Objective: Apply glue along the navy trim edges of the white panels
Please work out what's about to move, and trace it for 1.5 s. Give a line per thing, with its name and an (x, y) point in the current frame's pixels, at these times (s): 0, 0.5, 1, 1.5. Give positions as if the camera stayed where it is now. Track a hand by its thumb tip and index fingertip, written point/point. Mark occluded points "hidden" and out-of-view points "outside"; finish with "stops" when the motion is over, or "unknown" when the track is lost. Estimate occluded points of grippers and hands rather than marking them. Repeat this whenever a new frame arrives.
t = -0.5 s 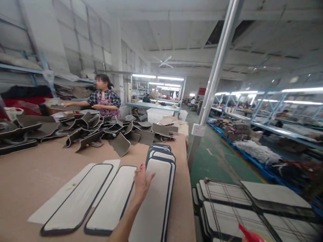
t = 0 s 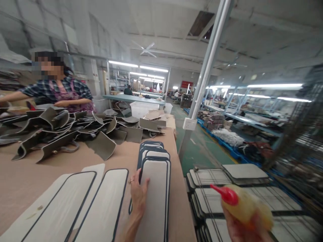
glue bottle with red nozzle: (245, 206) (242, 199) outside outside
white panel with navy trim: (153, 202) (161, 218) (164, 221) (156, 216)
left hand: (147, 175)/(142, 168) (165, 177)/(165, 176) (174, 178)/(173, 177) (202, 230)/(205, 234)
right hand: (257, 201)/(248, 196) (246, 196)/(249, 189) outside outside

